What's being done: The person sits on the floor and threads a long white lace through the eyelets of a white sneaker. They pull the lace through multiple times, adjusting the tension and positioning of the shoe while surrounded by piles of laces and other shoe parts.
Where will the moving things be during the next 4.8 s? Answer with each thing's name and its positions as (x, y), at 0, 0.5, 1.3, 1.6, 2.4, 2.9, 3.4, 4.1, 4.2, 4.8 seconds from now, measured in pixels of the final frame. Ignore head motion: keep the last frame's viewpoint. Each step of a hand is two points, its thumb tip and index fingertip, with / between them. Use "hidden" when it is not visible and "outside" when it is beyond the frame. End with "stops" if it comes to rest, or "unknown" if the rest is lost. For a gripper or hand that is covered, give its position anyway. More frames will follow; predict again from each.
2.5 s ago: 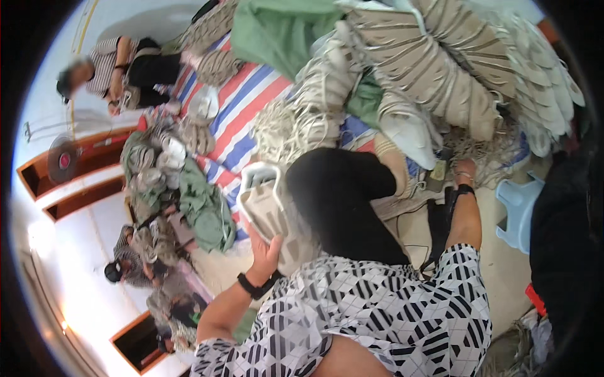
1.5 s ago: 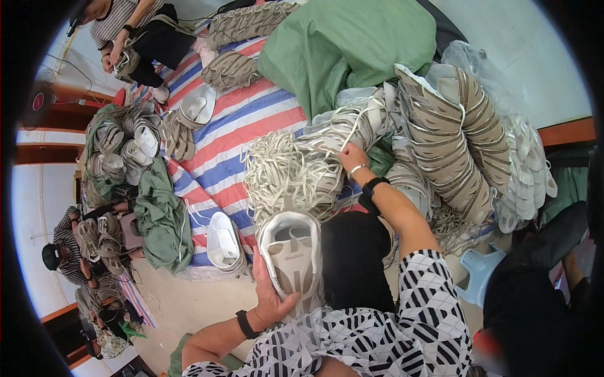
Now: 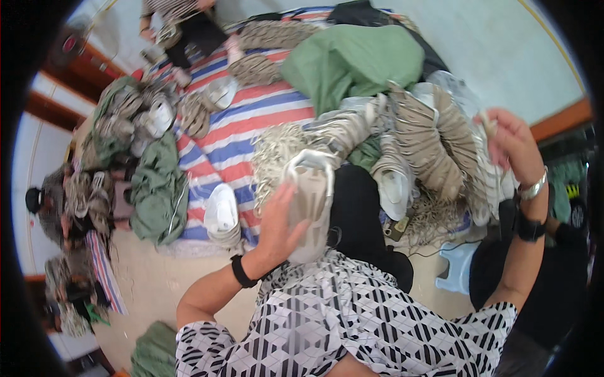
flat white shoelace: (487, 125) (352, 189) (350, 217) (353, 238) (316, 236) (311, 235) (309, 235) (313, 245) stops
left hand: (307, 222)/(294, 183) (290, 221)/(293, 228) (304, 243)/(303, 240) (294, 247)/(292, 254) (307, 231)/(316, 246) (307, 240)/(308, 237) (305, 242)/(305, 240) (307, 246)/(309, 237) (307, 251)/(309, 243) (308, 248)/(307, 244)
right hand: (486, 126)/(474, 128) (423, 152)/(425, 156) (313, 249)/(308, 247) (379, 240)/(378, 242) (320, 237)/(310, 222) (318, 238)/(308, 225) (326, 234)/(323, 226) (317, 248)/(322, 244) (318, 251)/(325, 245) (317, 253)/(319, 244)

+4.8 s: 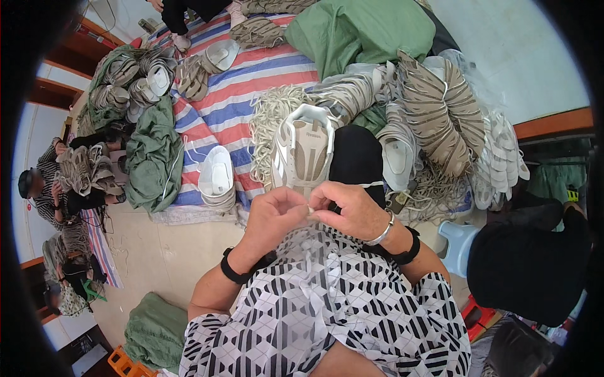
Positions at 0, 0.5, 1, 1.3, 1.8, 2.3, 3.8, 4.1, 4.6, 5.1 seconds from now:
beige and white sneaker upper: (304, 154) (304, 154) (304, 154) (304, 154) (304, 154) (304, 154) (304, 174) (306, 167) stops
flat white shoelace: (311, 209) (311, 212) (311, 193) (309, 196) (306, 185) (344, 204) (309, 181) (321, 175) stops
left hand: (306, 209)/(305, 205) (302, 211)/(303, 208) (303, 194)/(305, 189) (292, 188)/(299, 195) (232, 162)/(227, 145) (316, 206)/(312, 216) (294, 170)/(292, 141) (295, 171)/(295, 140) (306, 177)/(299, 140) (302, 176)/(297, 141)
right hand: (316, 214)/(319, 205) (316, 214)/(319, 211) (329, 201)/(329, 196) (320, 201)/(321, 196) (317, 197)/(320, 195) (373, 204)/(369, 208) (306, 160)/(307, 157) (327, 168)/(323, 164) (328, 181)/(331, 180) (324, 177)/(324, 179)

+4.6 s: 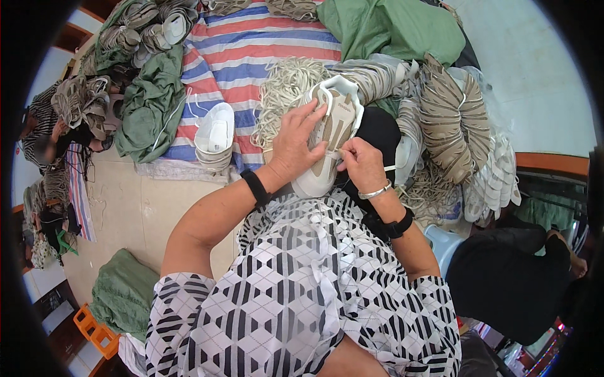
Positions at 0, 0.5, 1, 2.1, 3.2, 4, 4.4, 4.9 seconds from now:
right hand: (342, 155)/(344, 155) (338, 151)/(338, 153) (335, 150)/(335, 154) (342, 152)/(341, 152) (350, 158)/(347, 154) (343, 154)/(344, 152) (339, 155)/(342, 153) (331, 152)/(332, 155)

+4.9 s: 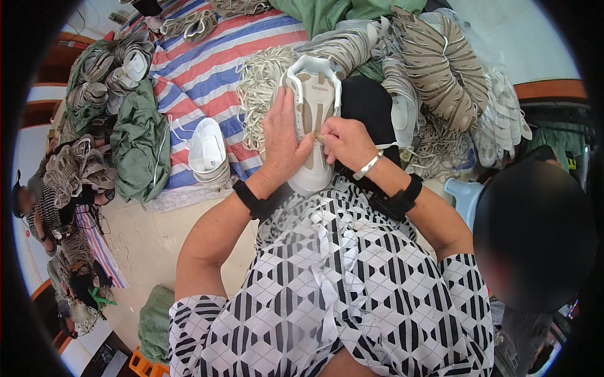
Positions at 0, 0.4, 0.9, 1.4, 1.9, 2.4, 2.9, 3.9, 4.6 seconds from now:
flat white shoelace: (319, 138) (327, 136) (315, 137) (320, 137) (345, 131) (336, 136) (329, 138) stops
left hand: (307, 135)/(288, 90) (305, 129)/(287, 93) (299, 139)/(303, 123) (288, 134)/(284, 133) (236, 107)/(241, 104) (64, 247)/(66, 241) (70, 219)/(74, 210) (316, 131)/(315, 130) (318, 139)/(321, 130)
right hand: (322, 137)/(324, 139) (332, 139)/(335, 138) (322, 139)/(321, 139) (356, 134)/(350, 145) (403, 120)/(396, 124) (474, 159)/(473, 153) (463, 138)/(461, 137) (334, 142)/(336, 143) (336, 138)/(338, 140)

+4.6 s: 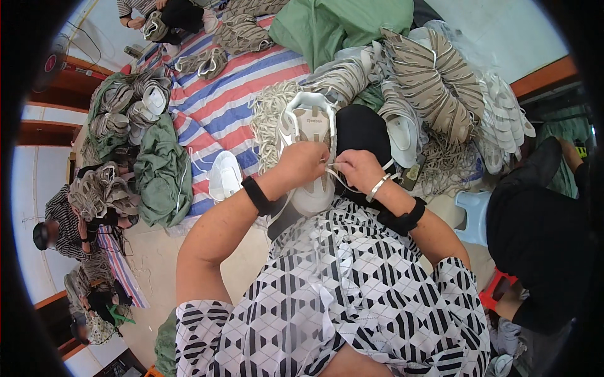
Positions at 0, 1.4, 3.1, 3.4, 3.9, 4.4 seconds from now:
beige and white sneaker upper: (309, 151) (302, 136) (310, 150) (315, 152) (319, 148) (306, 147)
flat white shoelace: (329, 168) (467, 134) outside hidden hidden hidden
tangled bunch of white laces: (271, 111) (271, 111) (271, 111) (271, 111) (272, 109) (274, 127)
left hand: (319, 166)/(322, 158) (351, 169)/(355, 162) (292, 140)/(284, 124) (265, 162)/(260, 158) (289, 126)/(289, 129) (210, 49)/(222, 48)
right hand: (336, 164)/(338, 165) (556, 126)/(551, 107) outside (355, 153)/(342, 131) (353, 146)/(346, 132) (334, 120)/(330, 107)

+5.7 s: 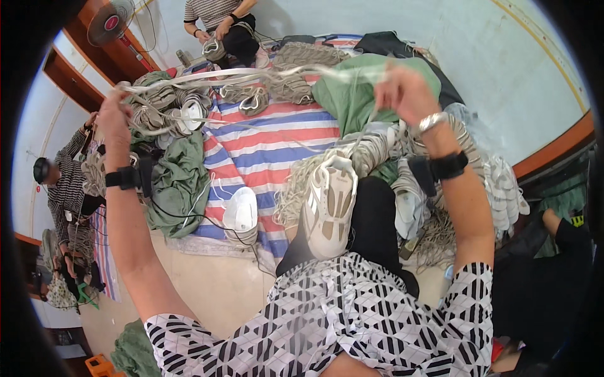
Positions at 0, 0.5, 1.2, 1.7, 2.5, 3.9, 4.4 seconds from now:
flat white shoelace: (260, 74) (349, 77) (407, 127) (398, 149) (370, 206) (355, 254) (364, 254)
tangled bunch of white laces: (300, 184) (324, 158) (257, 162) (255, 171) (295, 175) stops
left hand: (117, 95)/(127, 93) (327, 144)/(336, 136) (229, 158)/(221, 152) (242, 164)/(236, 164) (295, 213)/(293, 217) (344, 235)/(342, 240) (342, 227)/(339, 228)
right hand: (392, 78)/(397, 100) (350, 2)/(371, 35) (549, 101)/(549, 107) unknown

